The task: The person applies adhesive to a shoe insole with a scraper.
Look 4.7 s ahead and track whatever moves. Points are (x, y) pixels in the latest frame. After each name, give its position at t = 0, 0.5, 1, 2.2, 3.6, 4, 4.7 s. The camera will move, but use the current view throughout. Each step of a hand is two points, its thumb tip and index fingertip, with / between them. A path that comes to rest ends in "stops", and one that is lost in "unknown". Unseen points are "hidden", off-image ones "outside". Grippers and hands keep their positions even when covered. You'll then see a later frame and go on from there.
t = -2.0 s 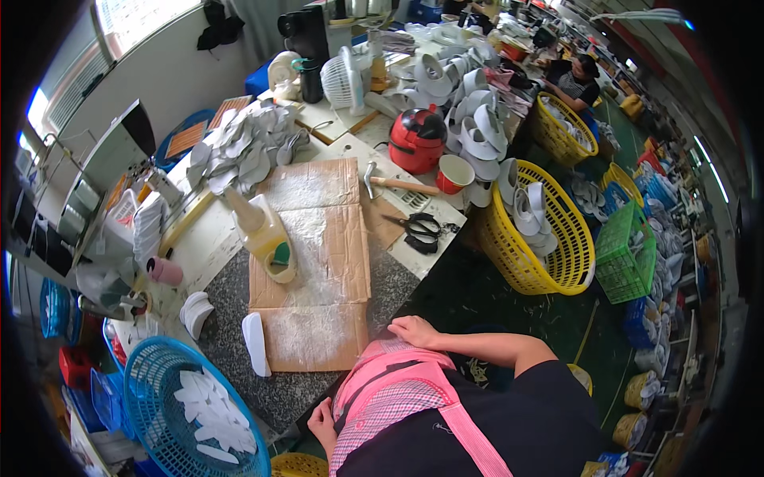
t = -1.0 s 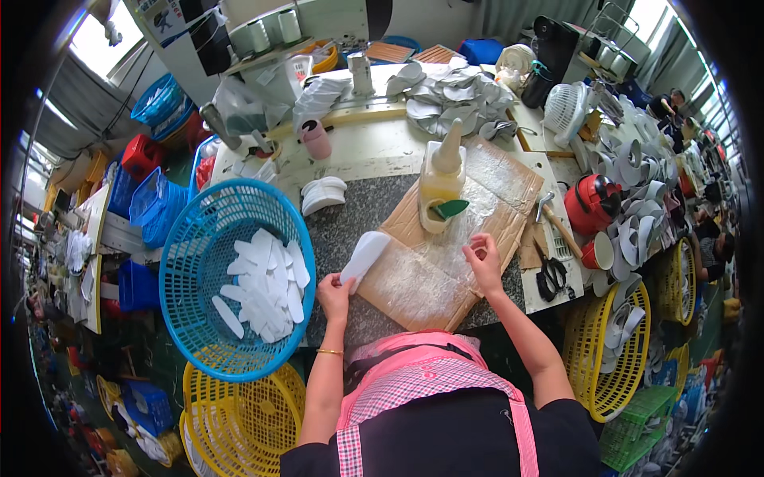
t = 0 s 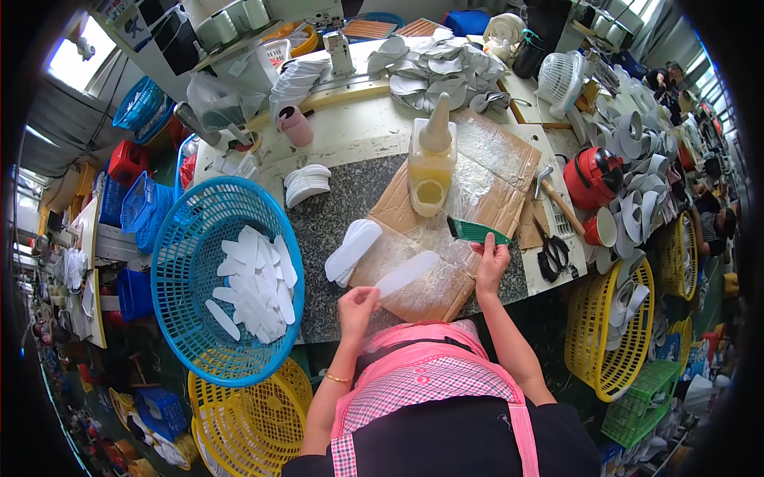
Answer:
green scraper: (477, 233) (418, 285) (424, 275) (442, 285) (457, 199) (419, 288) (413, 287)
white insole piece: (405, 274) (419, 277) (421, 271) (436, 272) hidden hidden hidden
white insole piece: hidden hidden hidden hidden (348, 249) (414, 272) (413, 274)
left hand: (376, 289)/(376, 289) (378, 298)/(371, 289) (394, 292)/(372, 287) (412, 309)/(411, 307) (330, 275)/(324, 279) (398, 299)/(388, 292) (398, 301)/(374, 296)
right hand: (491, 233)/(481, 238) (434, 283)/(431, 271) (435, 279)/(434, 272) (454, 283)/(451, 276) (462, 190)/(463, 194) (433, 276)/(434, 272) (432, 276)/(431, 269)

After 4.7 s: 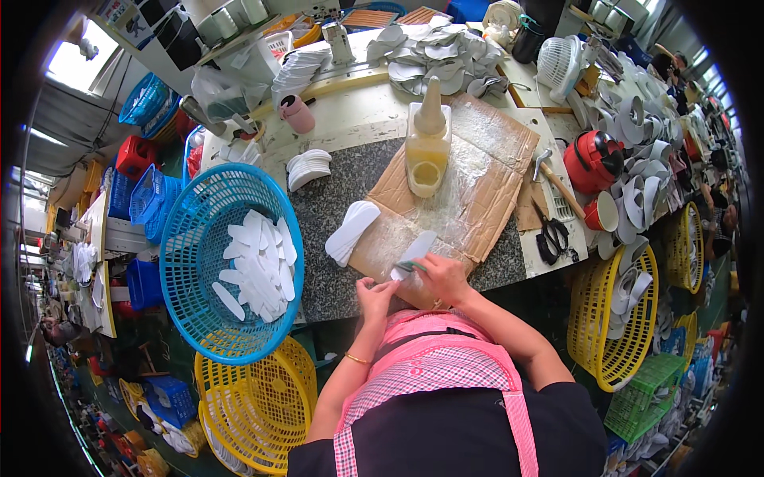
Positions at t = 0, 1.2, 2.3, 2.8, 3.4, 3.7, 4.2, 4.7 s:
green scraper: (409, 265) (435, 277) (453, 188) (477, 227) (398, 272) (424, 251) (438, 181) (406, 273)
white insole piece: (413, 255) (429, 264) (257, 279) (257, 279) (257, 279) (257, 279) hidden hidden
white insole piece: hidden hidden (352, 225) (395, 243) (413, 257) (413, 255) (403, 250) (407, 249)
left hand: (398, 280)/(374, 276) (413, 295)/(406, 299) (335, 253)/(324, 251) (370, 263)/(368, 264) (373, 274)/(365, 273) (388, 273)/(365, 262) (381, 279)/(382, 276) (386, 285)/(381, 288)
right hand: (430, 255)/(428, 248) (454, 278)/(446, 274) (460, 181)/(463, 187) (487, 229)/(481, 245) (416, 270)/(416, 264) (438, 249)/(440, 244) (444, 185)/(444, 183) (419, 269)/(419, 263)

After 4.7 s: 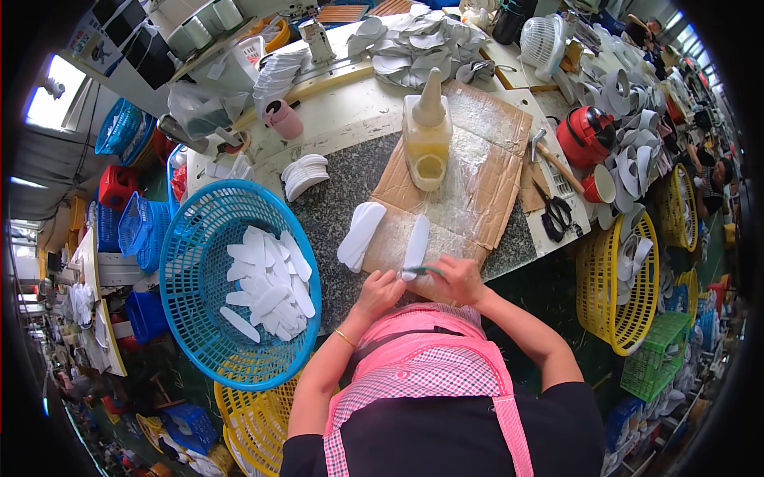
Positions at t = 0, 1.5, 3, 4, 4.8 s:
green scraper: (421, 272) (410, 260) (423, 252) (454, 183) (459, 230)
white insole piece: (415, 247) (260, 269) (260, 269) hidden hidden
white insole piece: hidden (409, 252) (413, 247) (266, 259) (266, 259)
white insole piece: hidden hidden hidden (366, 233) (402, 242)
left hand: (401, 287)/(397, 290) (387, 271)/(382, 271) (401, 286)/(398, 287) (360, 263)/(349, 261) (372, 260)/(373, 260)
right hand: (434, 267)/(433, 260) (429, 246)/(430, 243) (432, 255)/(433, 250) (462, 187)/(462, 181) (466, 235)/(463, 240)

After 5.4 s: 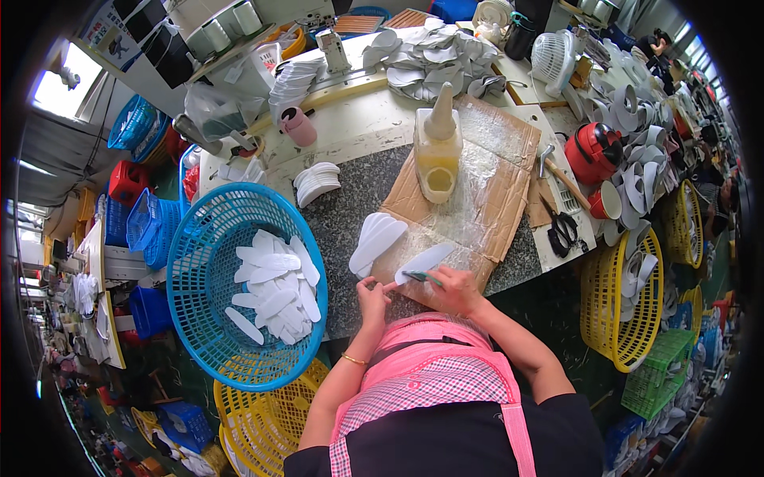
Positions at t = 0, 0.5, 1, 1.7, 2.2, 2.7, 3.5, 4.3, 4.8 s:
green scraper: (419, 277) (424, 256) (459, 200) (456, 224) (451, 179) stops
white insole piece: (424, 262) (419, 261) (430, 262) (430, 258) (298, 266) hidden hidden hidden hidden
white insole piece: hidden hidden hidden hidden (379, 238) (376, 244) (415, 270) (430, 282) (419, 284)
left hand: (383, 279)/(373, 277) (397, 280)/(373, 274) (408, 296)/(411, 292) (409, 287)/(403, 292) (310, 284)/(294, 295) (361, 270)/(349, 257) (389, 284)/(387, 282) (405, 287)/(406, 279) (401, 288)/(403, 283)
right hand: (433, 283)/(429, 275) (436, 258)/(434, 252) (463, 203)/(467, 203) (464, 229)/(465, 224) (465, 188)/(475, 205) (488, 267)/(486, 262) (475, 283)/(473, 274) (441, 271)/(443, 251) (419, 280)/(418, 265)

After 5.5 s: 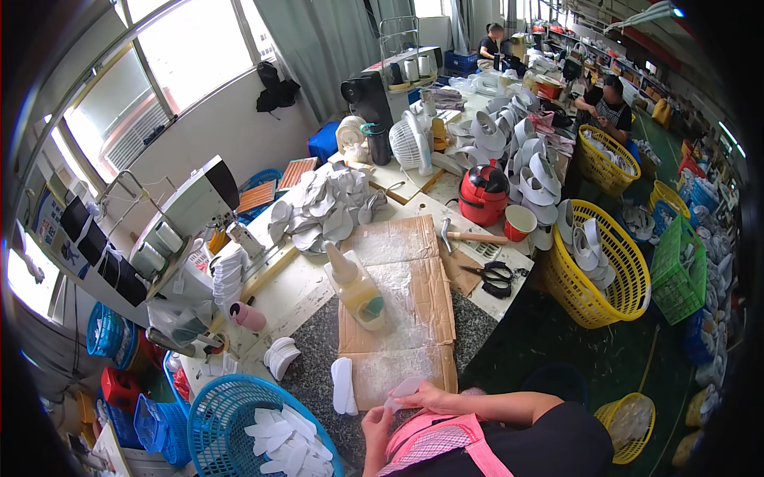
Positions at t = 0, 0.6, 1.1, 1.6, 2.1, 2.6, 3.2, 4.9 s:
green scraper: (371, 309) (371, 309) (371, 309) (371, 309) (374, 305) (398, 352) (396, 375) (378, 305)
white insole piece: (403, 392) (407, 382) (402, 394) (406, 397) (398, 376) (395, 379) (396, 378) (276, 412)
left hand: (388, 408)/(389, 408) (392, 405)/(394, 407) (393, 406)/(393, 405) (396, 408)/(396, 408) (388, 400)/(390, 401) (382, 402)/(374, 398) (381, 405)/(368, 407) (304, 432)/(299, 448)
right hand: (397, 394)/(391, 391) (406, 378)/(403, 381) (400, 383)/(395, 394) (403, 384)/(398, 392) (385, 306)/(386, 294) (409, 349)/(405, 345) (413, 372)/(407, 367) (386, 299)/(391, 298)

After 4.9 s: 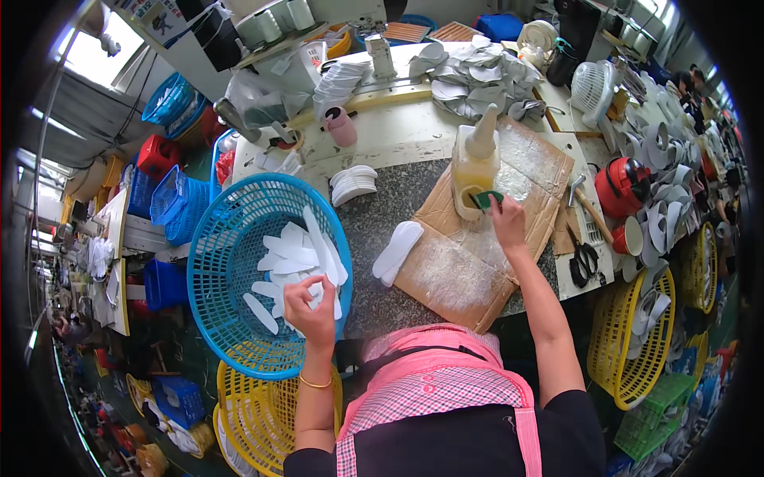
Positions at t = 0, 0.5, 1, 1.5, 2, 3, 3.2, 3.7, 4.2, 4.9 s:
white insole piece: hidden (397, 247) (397, 247) (397, 247) (392, 246) (442, 280) (451, 289) stops
left hand: (329, 278)/(314, 294) (411, 290)/(410, 283) (419, 295)/(422, 281) (363, 261)/(355, 255) (370, 264)/(363, 261) (408, 290)/(407, 290) (414, 292)/(413, 293) stops
right hand: (495, 199)/(497, 202) (517, 261)/(508, 268) (489, 277)/(490, 283) (484, 278)/(487, 284) (479, 276)/(482, 282) (491, 278)/(490, 269) (466, 281)/(467, 272) (473, 272)/(468, 270) (454, 276)/(450, 274) (475, 245)/(474, 242)

